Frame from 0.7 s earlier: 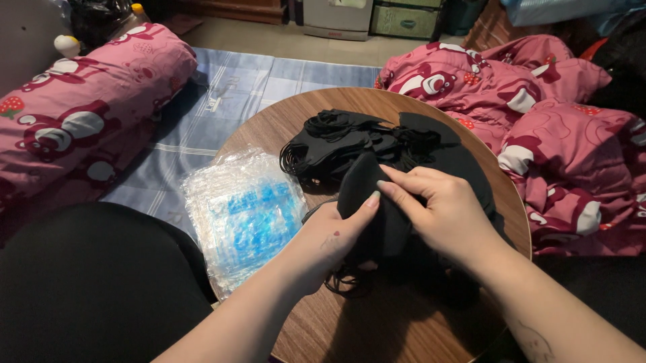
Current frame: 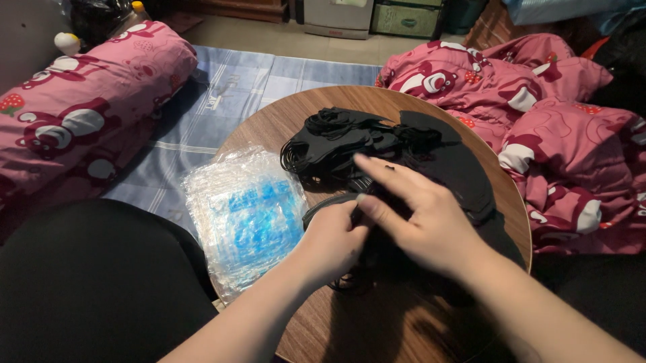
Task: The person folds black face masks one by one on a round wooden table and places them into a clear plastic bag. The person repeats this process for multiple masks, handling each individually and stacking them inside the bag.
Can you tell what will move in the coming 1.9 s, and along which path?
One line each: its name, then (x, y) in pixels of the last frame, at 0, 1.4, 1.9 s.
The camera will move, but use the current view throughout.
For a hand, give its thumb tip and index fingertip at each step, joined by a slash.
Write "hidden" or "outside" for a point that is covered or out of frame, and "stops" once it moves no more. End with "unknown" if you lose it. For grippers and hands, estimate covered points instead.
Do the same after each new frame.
black face mask: (365, 210) (367, 202) (367, 186)
left hand: (366, 224)/(371, 235) (362, 217)/(361, 217) (346, 177)/(351, 195)
right hand: (367, 201)/(361, 158) (366, 194)/(365, 162) (390, 195)/(393, 174)

